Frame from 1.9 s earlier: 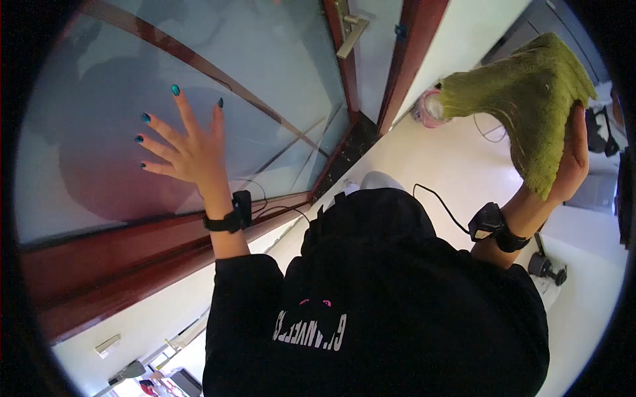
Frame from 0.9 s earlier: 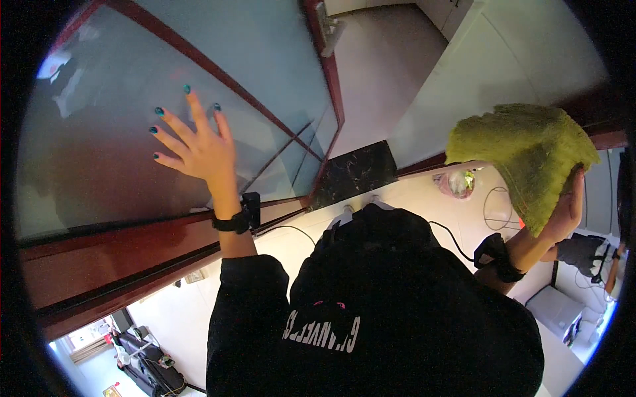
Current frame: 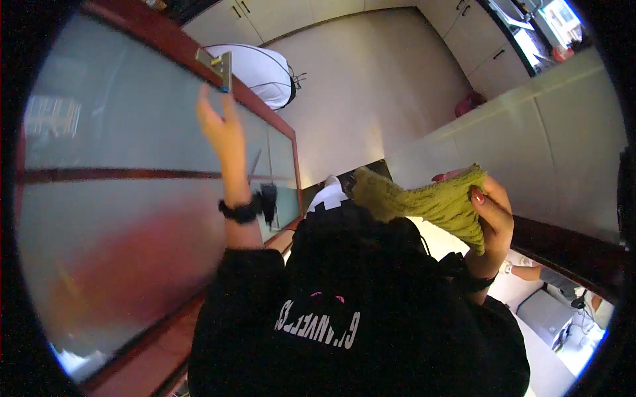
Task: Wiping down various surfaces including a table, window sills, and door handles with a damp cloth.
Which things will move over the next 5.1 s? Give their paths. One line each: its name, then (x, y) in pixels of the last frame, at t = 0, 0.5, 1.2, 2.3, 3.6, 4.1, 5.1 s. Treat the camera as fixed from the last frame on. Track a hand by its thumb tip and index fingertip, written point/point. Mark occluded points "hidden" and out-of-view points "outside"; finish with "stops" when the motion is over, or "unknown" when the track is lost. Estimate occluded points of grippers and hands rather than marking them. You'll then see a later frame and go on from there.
green cloth: (432, 203) (435, 188) (442, 102) (493, 4) (512, 11) (513, 11) (502, 6)
red-framed frosted glass door: (159, 174) (207, 187) hidden hidden hidden hidden hidden
left hand: (227, 95)/(206, 87) (214, 117)/(211, 126) (417, 91)/(420, 106) outside/(496, 7) (514, 4)/(517, 12) (514, 1)/(517, 8) (500, 1)/(501, 3)
right hand: (480, 193)/(450, 175) (455, 186)/(449, 171) (463, 86)/(455, 83) (520, 30)/(518, 27) (533, 34)/(535, 36) stops

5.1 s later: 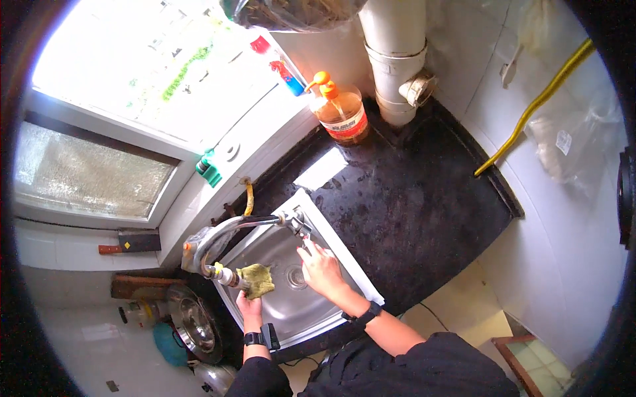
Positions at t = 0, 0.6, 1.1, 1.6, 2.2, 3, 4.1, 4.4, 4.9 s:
green cloth: (256, 280) (253, 275) (265, 265) (269, 275) (267, 262) (269, 260) (274, 267) (266, 265) (271, 260)
left hand: (250, 289)/(249, 279) (245, 279)/(247, 268) (254, 268)/(259, 258) (244, 277)/(257, 267) (252, 295)/(262, 288) (255, 252)/(262, 251) (246, 298)/(255, 287) (252, 309)/(257, 301) (255, 284)/(274, 275)
right hand: (306, 263)/(302, 249) (309, 261)/(304, 247) (311, 253)/(313, 242) (267, 264)/(265, 270) (262, 250)/(258, 256) (285, 253)/(275, 266) (264, 257)/(261, 260) (257, 262)/(257, 257) (269, 234)/(264, 254)

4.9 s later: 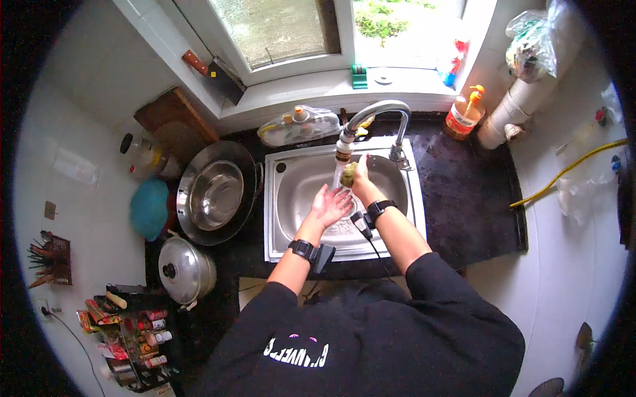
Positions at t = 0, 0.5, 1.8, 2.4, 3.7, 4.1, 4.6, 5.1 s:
green cloth: (349, 175) (333, 171) (341, 187) (340, 184) (344, 183) (342, 178) (323, 213) (339, 213)
left hand: (325, 185)/(344, 188) (325, 156)/(338, 161) (337, 181)/(344, 178) (329, 174)/(325, 165) (347, 190)/(349, 185) (334, 164)/(344, 164) (330, 215)/(325, 206) (342, 220)/(337, 215)
right hand: (363, 153)/(347, 166) (405, 165)/(391, 171) (348, 176)/(347, 179) (348, 186)/(343, 179) (354, 166)/(350, 156) (378, 183)/(378, 176) (400, 159)/(399, 163) (356, 219)/(349, 200)

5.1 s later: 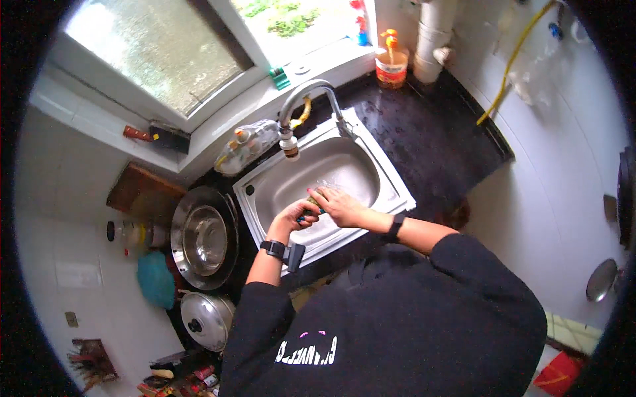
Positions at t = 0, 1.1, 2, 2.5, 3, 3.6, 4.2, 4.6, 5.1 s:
green cloth: (312, 205) (302, 216) (371, 188) (374, 194) (378, 207) (360, 210) (355, 193) (383, 194) (368, 187)
left hand: (318, 211)/(312, 208) (307, 218)/(304, 224) (371, 186)/(368, 185) (372, 199)/(366, 199) (381, 217)/(382, 218) (363, 208)/(358, 209) (359, 203)/(356, 207) (385, 207)/(386, 207) (367, 190)/(363, 193)
right hand: (331, 204)/(315, 189) (317, 224)/(303, 204) (378, 192)/(378, 193) (382, 198)/(380, 194) (372, 200)/(370, 193) (369, 210)/(370, 208) (371, 194)/(359, 181) (373, 184)/(380, 177) (373, 192)/(377, 189)

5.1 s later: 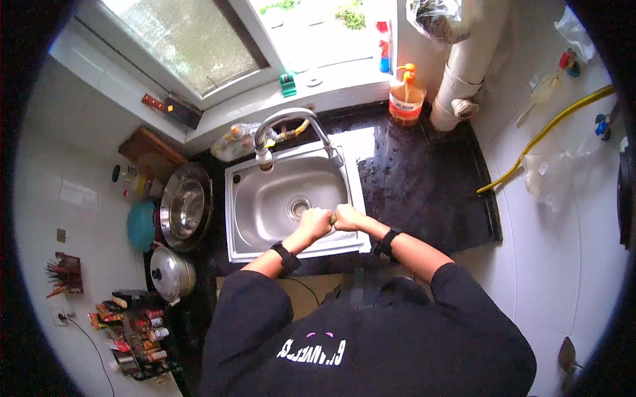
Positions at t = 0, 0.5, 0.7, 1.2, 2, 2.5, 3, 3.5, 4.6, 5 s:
green cloth: (333, 218) (292, 229) (285, 252) (287, 240) (355, 336) (383, 386) outside outside outside outside
left hand: (330, 221)/(326, 222) (292, 237)/(285, 233) (291, 262)/(276, 255) (292, 250)/(282, 233) (354, 336)/(359, 327) (381, 385)/(391, 383) outside outside outside outside
right hand: (334, 225)/(341, 224) (340, 237)/(340, 225) (360, 232)/(366, 228) (429, 285)/(447, 274) (378, 375)/(377, 373) outside outside outside outside outside

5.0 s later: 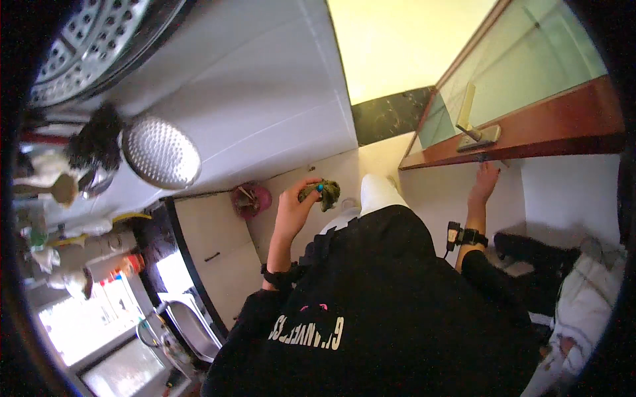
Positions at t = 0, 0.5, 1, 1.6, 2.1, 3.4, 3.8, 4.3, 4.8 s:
green cloth: (323, 194) (389, 134) (462, 55) outside outside outside outside outside outside
red-framed frosted glass door: (507, 79) (533, 112) (542, 141) (568, 190) hidden hidden hidden hidden hidden
left hand: (318, 191)/(320, 181) (386, 133)/(387, 125) (460, 51)/(459, 48) outside outside outside outside outside outside
right hand: (495, 167)/(494, 160) (513, 208)/(510, 203) (522, 223)/(518, 220) (466, 135)/(464, 141) outside outside outside outside outside

